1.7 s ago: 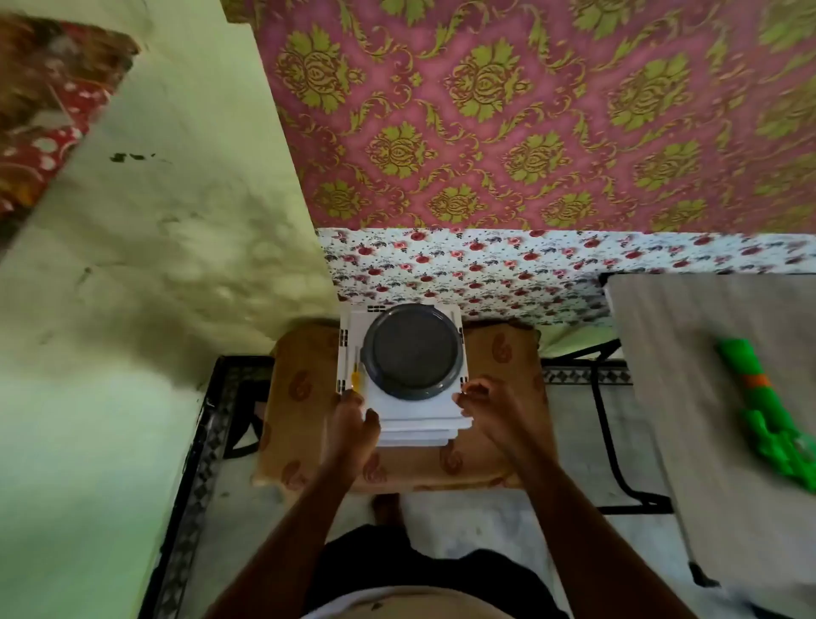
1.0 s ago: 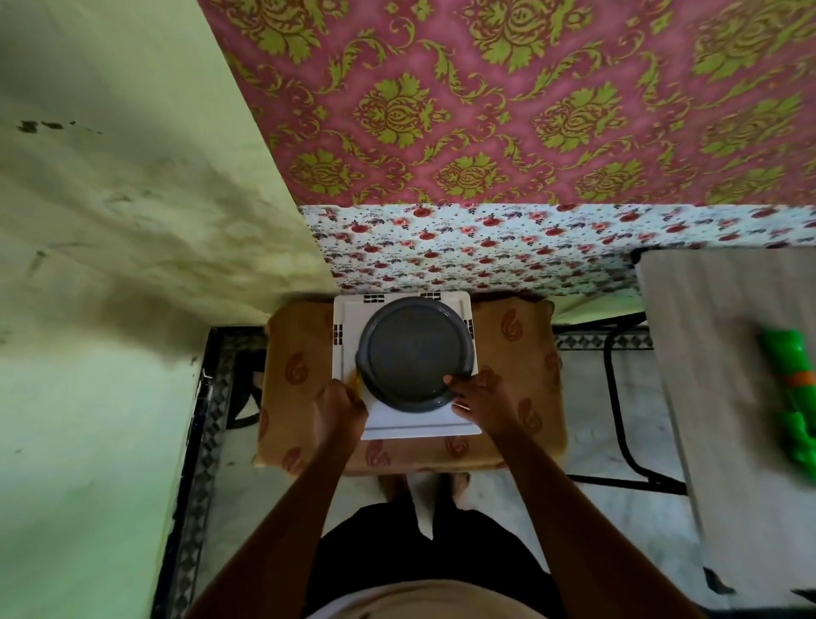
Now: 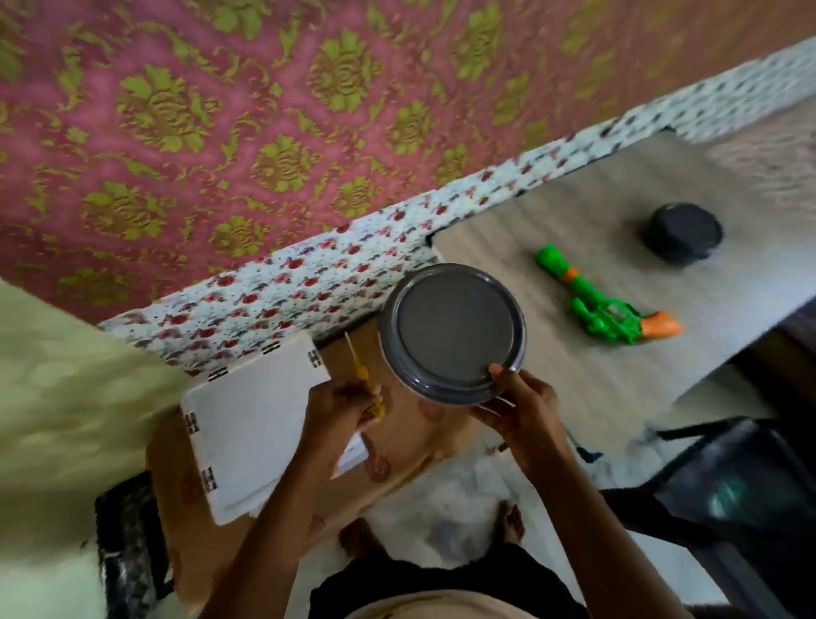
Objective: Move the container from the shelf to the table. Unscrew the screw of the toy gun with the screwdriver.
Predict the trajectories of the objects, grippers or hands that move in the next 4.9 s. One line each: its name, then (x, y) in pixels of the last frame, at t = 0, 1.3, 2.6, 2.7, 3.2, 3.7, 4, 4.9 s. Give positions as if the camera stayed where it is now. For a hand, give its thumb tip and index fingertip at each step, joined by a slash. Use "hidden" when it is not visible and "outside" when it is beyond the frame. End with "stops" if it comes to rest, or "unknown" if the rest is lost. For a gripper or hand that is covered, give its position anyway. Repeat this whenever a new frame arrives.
large round dark grey lidded container: (451, 333) (705, 258) (717, 206) (725, 202) (742, 186) (737, 196) (736, 198) (733, 202)
yellow screwdriver: (363, 374) (605, 292) (653, 250) (655, 254) (652, 263) (639, 273) (637, 276) (645, 273)
left hand: (377, 399)/(376, 396) (612, 306)/(619, 307) (660, 267)/(672, 263) (661, 270)/(672, 267) (659, 276)/(667, 276) (645, 286)/(653, 287) (645, 283)/(646, 291) (659, 278)/(646, 281)
right hand: (490, 372)/(481, 371) (729, 289)/(713, 302) (758, 220)/(742, 232) (766, 216)/(752, 228) (785, 193)/(771, 205) (767, 204)/(758, 211) (768, 209)/(769, 208) (705, 278)/(701, 275)

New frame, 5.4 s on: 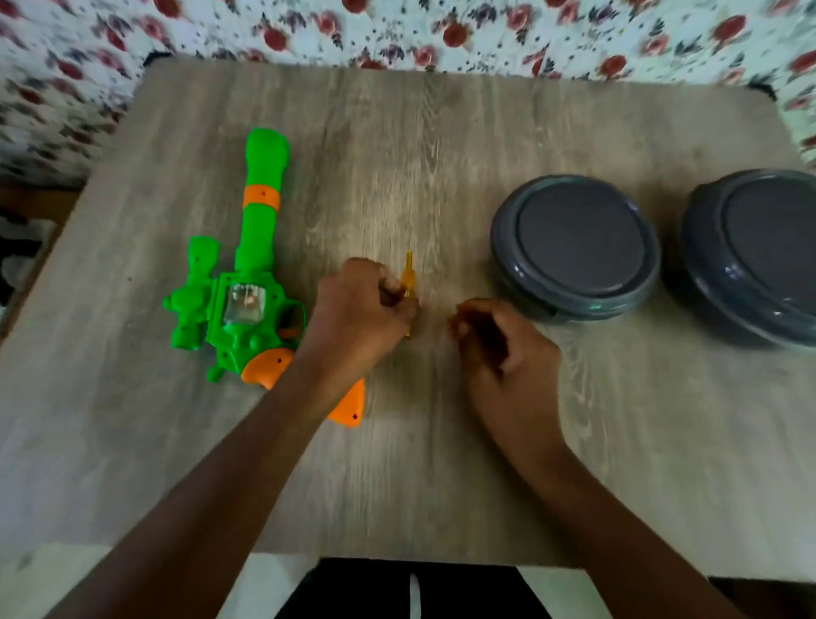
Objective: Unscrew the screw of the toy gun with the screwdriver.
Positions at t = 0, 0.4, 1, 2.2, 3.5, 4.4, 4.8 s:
yellow screwdriver: (408, 277) (413, 278) (442, 362) (380, 314) (345, 368) (309, 357) (302, 387)
green and orange toy gun: (247, 296) (247, 296) (247, 296) (267, 276) (280, 259) (267, 266) (270, 259)
left hand: (414, 295)/(398, 298) (412, 294)/(398, 292) (440, 380)/(429, 374) (312, 341)/(278, 310) (310, 312)/(300, 290) (292, 324)/(283, 278) (299, 306)/(284, 275)
right hand: (467, 331)/(460, 310) (470, 334)/(468, 321) (457, 361)/(454, 342) (359, 330)/(365, 326) (315, 391)/(354, 317) (301, 330)/(288, 298) (288, 361)/(282, 324)

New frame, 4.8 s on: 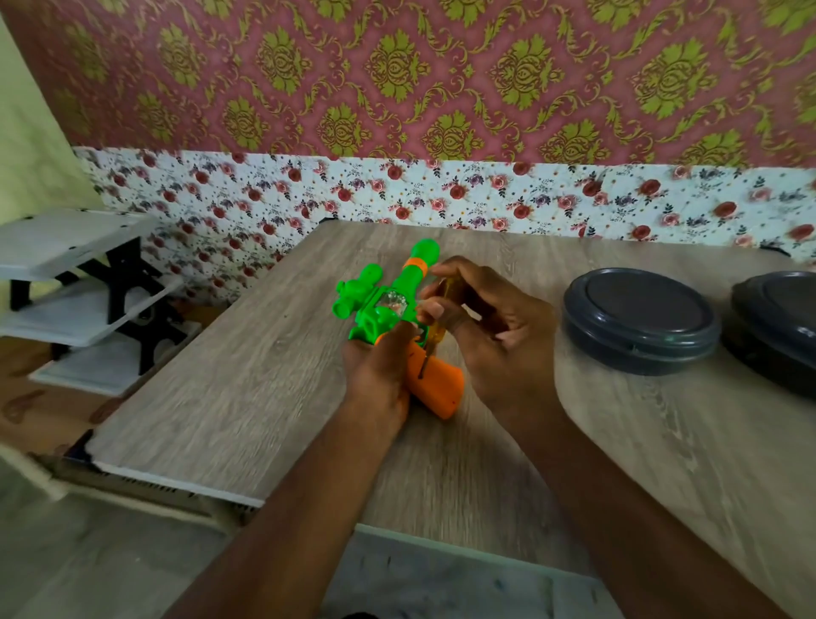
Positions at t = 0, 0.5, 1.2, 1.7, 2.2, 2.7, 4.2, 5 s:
right hand: (432, 304)/(436, 273) (428, 308)/(427, 281) (444, 299)/(433, 266) (457, 293)/(439, 265) (431, 296)/(429, 266) (448, 289)/(439, 260) stops

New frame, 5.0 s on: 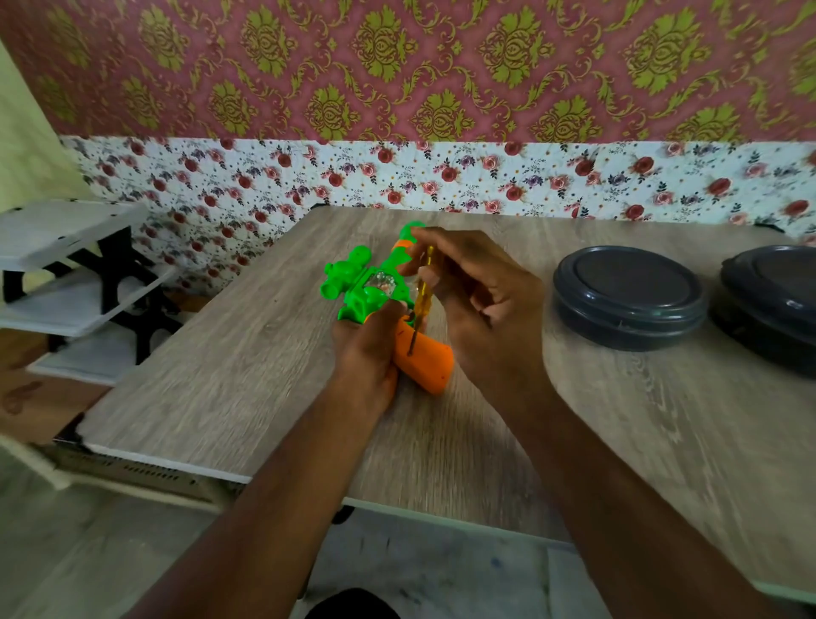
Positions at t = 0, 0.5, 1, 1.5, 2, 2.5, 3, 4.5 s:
yellow screwdriver: (422, 299) (420, 305) (424, 299) (424, 298) (421, 303) (418, 303) (420, 299) (421, 318)
left hand: (410, 302)/(396, 289) (405, 306)/(397, 289) (410, 302)/(397, 286) (404, 309)/(396, 290) (405, 306)/(400, 291) (410, 303)/(398, 291) (401, 311)/(394, 296) (401, 308)/(381, 297)
right hand: (430, 271)/(424, 234) (421, 270)/(423, 239) (438, 270)/(430, 228) (435, 276)/(428, 233) (421, 276)/(420, 237) (413, 280)/(417, 237) (420, 277)/(421, 235) (444, 333)/(430, 324)

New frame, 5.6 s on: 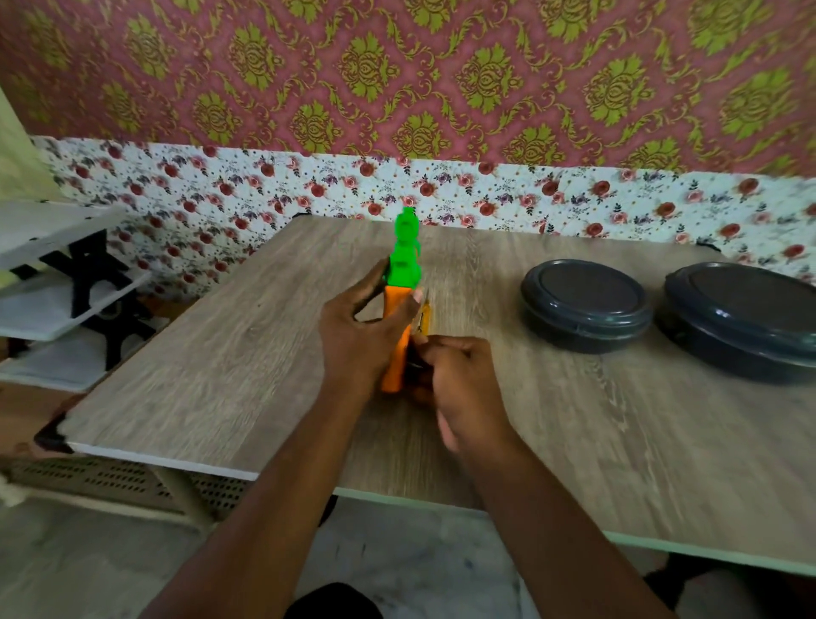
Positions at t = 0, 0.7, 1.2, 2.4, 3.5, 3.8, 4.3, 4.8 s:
green and orange toy gun: (404, 272) (445, 287) (443, 285) (456, 275) (455, 280) (459, 280) (458, 283) (455, 289)
left hand: (419, 291)/(387, 260) (445, 319)/(429, 287) (440, 317)/(423, 290) (450, 301)/(448, 300) (453, 304)/(444, 299) (458, 301)/(447, 295) (453, 306)/(443, 300) (451, 317)/(443, 310)
right hand: (414, 337)/(402, 347) (432, 366)/(410, 361) (425, 372)/(406, 360) (437, 363)/(419, 349) (423, 358)/(409, 342) (414, 359)/(407, 340) (415, 362)/(411, 340) (423, 367)/(409, 343)

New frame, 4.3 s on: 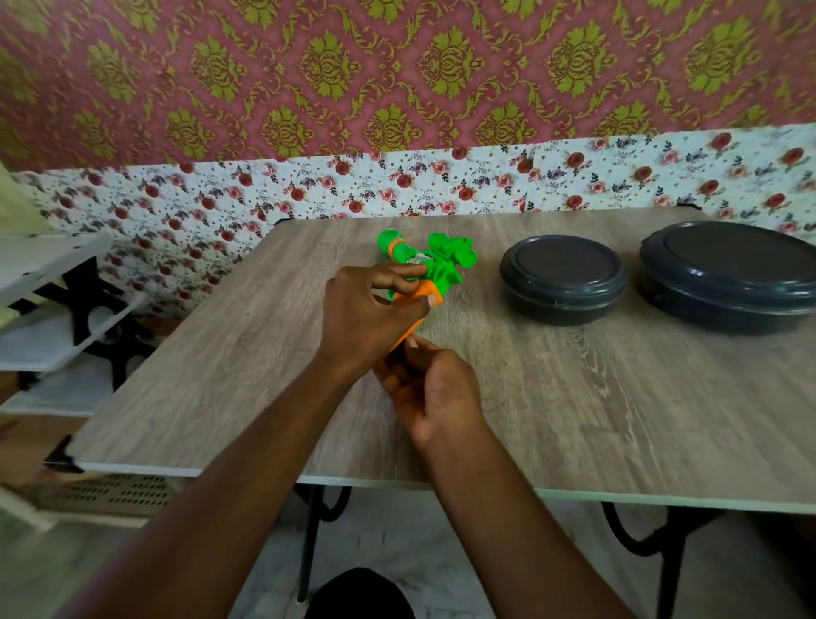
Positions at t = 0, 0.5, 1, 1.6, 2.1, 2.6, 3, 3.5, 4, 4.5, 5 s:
green and orange toy gun: (431, 271) (429, 277) (435, 271) (432, 272) (436, 276) (385, 254) (322, 291) (320, 303) stops
left hand: (429, 293)/(419, 289) (428, 304)/(420, 299) (434, 296)/(424, 293) (429, 298)/(423, 296) (438, 301)/(429, 296) (381, 269)/(360, 255) (318, 312)/(311, 308) (340, 331)/(305, 325) (341, 333)/(311, 323) (338, 329)/(340, 327) (344, 329)/(348, 331)
right hand: (398, 352)/(390, 331) (407, 355)/(390, 334) (403, 351)/(400, 337) (408, 355)/(397, 337) (415, 354)/(397, 336) (403, 357)/(394, 339) (433, 351)/(423, 357) (445, 377)/(449, 366) (451, 352)/(451, 353) (365, 379)/(366, 368) (372, 384)/(359, 340)

